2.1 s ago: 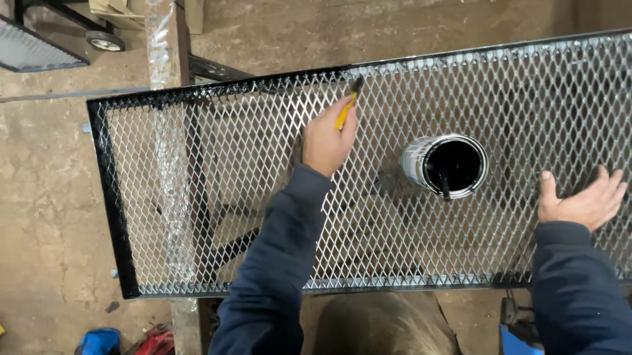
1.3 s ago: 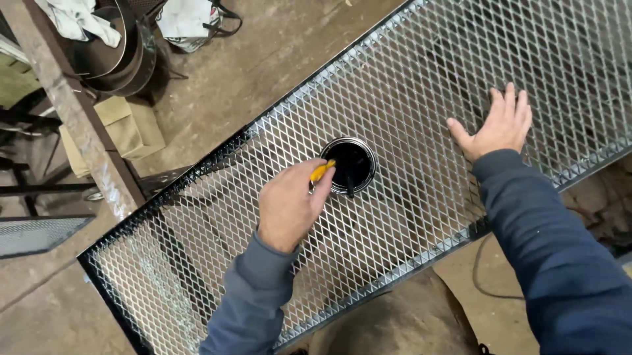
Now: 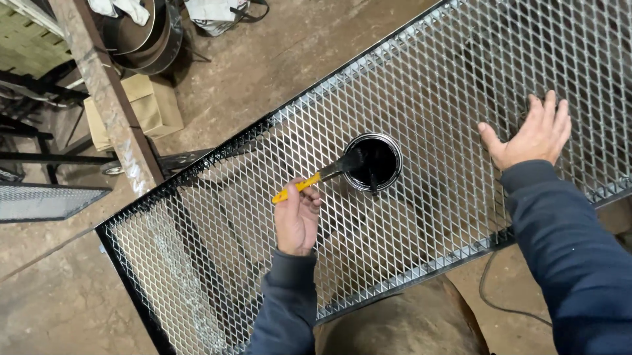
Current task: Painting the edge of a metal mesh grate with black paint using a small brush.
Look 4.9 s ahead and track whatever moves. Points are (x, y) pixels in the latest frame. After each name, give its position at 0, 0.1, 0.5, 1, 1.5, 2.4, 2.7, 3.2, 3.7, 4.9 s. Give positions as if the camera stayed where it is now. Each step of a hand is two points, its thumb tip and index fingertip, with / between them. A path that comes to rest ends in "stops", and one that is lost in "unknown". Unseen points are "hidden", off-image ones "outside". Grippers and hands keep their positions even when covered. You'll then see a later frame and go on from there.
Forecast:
yellow-handled paintbrush: (316, 178) (305, 174) (256, 137) (267, 119) (258, 122) (275, 109) (300, 131) (355, 166) (353, 163) (278, 109)
left hand: (288, 186)/(301, 182) (277, 185)/(293, 182) (245, 138)/(251, 134) (268, 115)/(264, 116) (259, 116)/(256, 118) (278, 108)/(274, 111) (300, 135)/(293, 129) (360, 174)/(355, 162) (359, 169)/(353, 157) (280, 107)/(278, 105)
right hand: (485, 126)/(539, 100) (487, 124)/(540, 98) (491, 128)/(542, 101) (495, 128)/(546, 103) (498, 125)/(548, 100) (488, 131)/(538, 103) (483, 126)/(535, 97) (480, 128)/(533, 99) (480, 129)/(533, 100) (486, 128)/(539, 102)

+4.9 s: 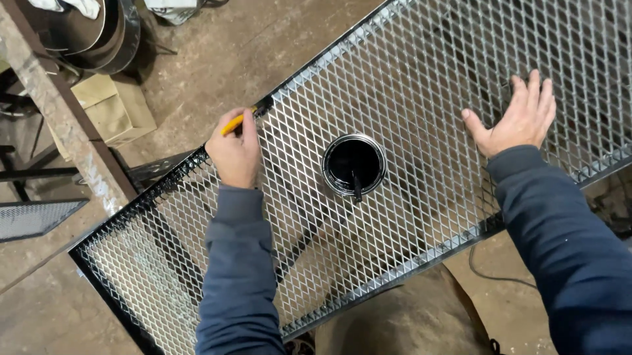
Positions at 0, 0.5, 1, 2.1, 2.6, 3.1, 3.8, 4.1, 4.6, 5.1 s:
yellow-handled paintbrush: (246, 115) (247, 120) (262, 107) (242, 121) (260, 109) (253, 120) (251, 113) (231, 122) (230, 140) (230, 148)
left hand: (248, 113)/(246, 111) (251, 113)/(248, 110) (265, 104)/(261, 99) (245, 120)/(240, 119) (262, 108)/(258, 103) (255, 121)/(252, 114) (257, 112)/(249, 115) (239, 119)/(235, 118) (235, 139)/(231, 134) (228, 152)/(225, 143)

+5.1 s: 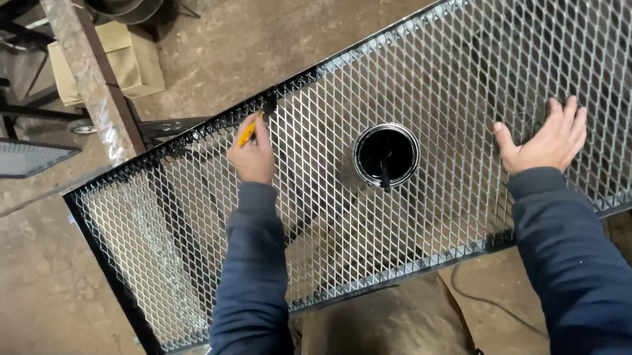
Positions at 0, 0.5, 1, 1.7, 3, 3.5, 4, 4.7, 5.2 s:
yellow-handled paintbrush: (257, 120) (251, 127) (284, 80) (295, 106) (306, 110) (312, 115) (317, 115) (304, 112) (325, 108)
left hand: (254, 123)/(252, 114) (251, 127)/(249, 119) (286, 80)/(278, 83) (307, 112)/(299, 107) (320, 114)/(311, 112) (322, 115)/(312, 108) (327, 122)/(317, 114) (318, 117)/(308, 111) (335, 118)/(323, 105)

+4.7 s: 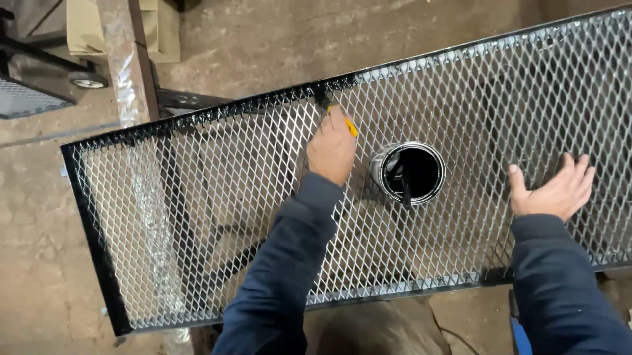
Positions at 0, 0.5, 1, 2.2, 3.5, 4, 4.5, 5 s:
yellow-handled paintbrush: (335, 111) (357, 113) (364, 112) (357, 105) (234, 127) (316, 106) (292, 118) (344, 103)
left hand: (348, 120)/(339, 111) (364, 124)/(356, 109) (370, 124)/(361, 109) (361, 118)/(357, 100) (247, 136)/(239, 122) (316, 109)/(313, 98) (297, 122)/(292, 110) (342, 109)/(339, 97)

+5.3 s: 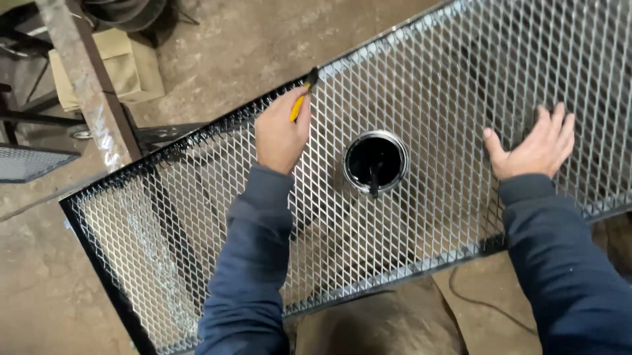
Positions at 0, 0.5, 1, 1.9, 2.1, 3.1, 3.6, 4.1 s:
yellow-handled paintbrush: (303, 94) (308, 109) (278, 240) (252, 259) (272, 246) (397, 156) (397, 149) (398, 149)
open can of black paint: (375, 163) (375, 163) (375, 163) (355, 175) (402, 163) (411, 155) stops
left hand: (309, 100)/(305, 89) (312, 121)/(307, 105) (269, 258)/(263, 244) (242, 273)/(237, 260) (263, 257)/(257, 246) (398, 165)/(392, 151) (400, 156)/(394, 146) (401, 157)/(396, 145)
right hand: (490, 141)/(544, 117) (484, 134)/(537, 112) (456, 158)/(506, 128) (346, 200)/(358, 142) (382, 188)/(415, 126) (455, 142)/(491, 106) stops

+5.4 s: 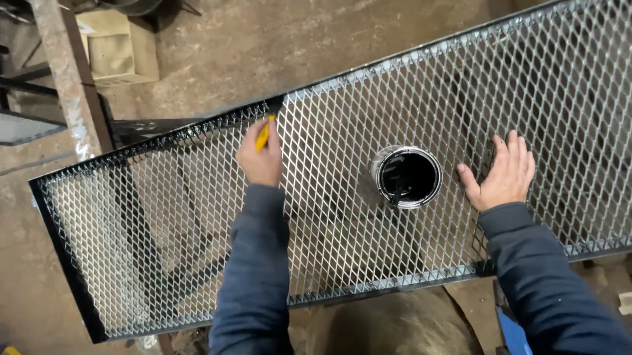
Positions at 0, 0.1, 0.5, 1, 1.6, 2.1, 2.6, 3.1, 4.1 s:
yellow-handled paintbrush: (269, 123) (265, 120) (276, 114) (282, 106) (284, 109) (284, 112) (385, 187) (397, 173) (321, 179)
left hand: (270, 124)/(264, 120) (266, 118)/(263, 115) (277, 114)/(273, 110) (286, 104)/(280, 102) (287, 105)/(283, 103) (287, 112)/(283, 110) (385, 201)/(383, 184) (398, 183)/(396, 168) (299, 174)/(306, 173)

